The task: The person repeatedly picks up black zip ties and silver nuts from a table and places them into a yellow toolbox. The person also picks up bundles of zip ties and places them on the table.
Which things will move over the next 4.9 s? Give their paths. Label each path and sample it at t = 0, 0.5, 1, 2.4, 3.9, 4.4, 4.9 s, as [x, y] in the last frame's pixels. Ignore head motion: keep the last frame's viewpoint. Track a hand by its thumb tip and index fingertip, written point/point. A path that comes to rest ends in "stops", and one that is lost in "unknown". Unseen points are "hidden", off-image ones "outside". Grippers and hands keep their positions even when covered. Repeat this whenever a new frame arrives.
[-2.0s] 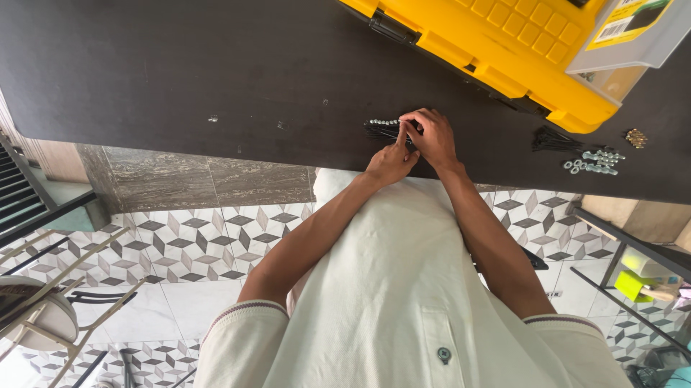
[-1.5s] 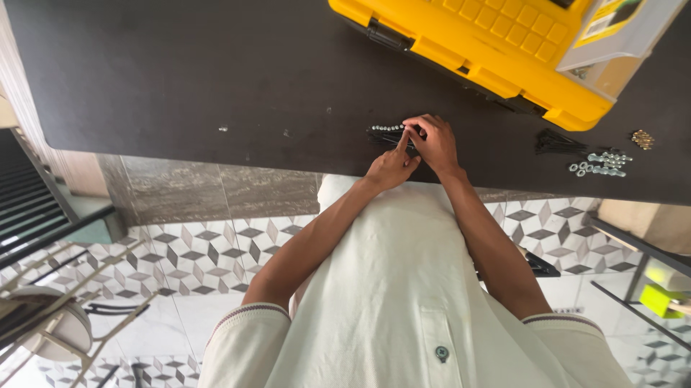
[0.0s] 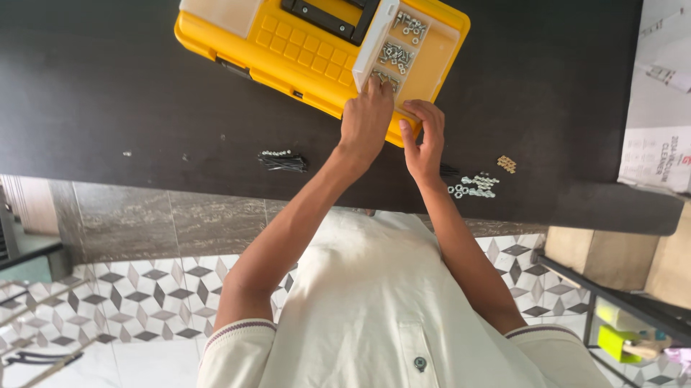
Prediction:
small silver nut: hidden hidden hidden [317, 182] [290, 152] stops
left hand: [377, 107]/[379, 90] [377, 104]/[381, 91] [394, 102]/[386, 95] [314, 183]/[321, 178] [294, 186]/[293, 152] [298, 182]/[299, 151] [299, 181]/[299, 151]

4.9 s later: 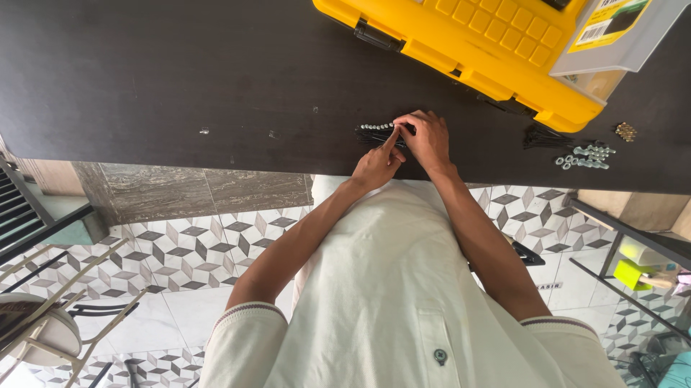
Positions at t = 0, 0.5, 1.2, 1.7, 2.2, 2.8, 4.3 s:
left hand: [396, 160]/[394, 125] [400, 162]/[411, 130] [474, 140]/[484, 131] [578, 75]/[586, 53] [547, 51]/[549, 46] [531, 57]/[519, 52] [563, 54]/[554, 45]
right hand: [398, 126]/[397, 123] [412, 133]/[413, 122] [485, 139]/[484, 127] [576, 119]/[581, 102] [600, 83]/[602, 67] [582, 88]/[592, 71] [574, 89]/[577, 75]

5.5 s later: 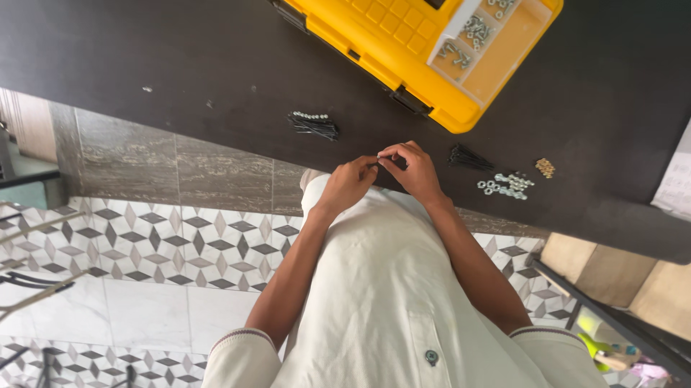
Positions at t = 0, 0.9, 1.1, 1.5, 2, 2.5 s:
small silver nut: [378, 157] [349, 126] [349, 122] [353, 116] stops
left hand: [374, 170]/[374, 160] [341, 165]/[346, 129] [342, 163]/[349, 125] [352, 164]/[354, 122] [356, 161]/[358, 123] [357, 165]/[357, 125]
right hand: [381, 160]/[381, 154] [349, 132]/[349, 125] [347, 125]/[349, 120] [350, 118]/[352, 113] stops

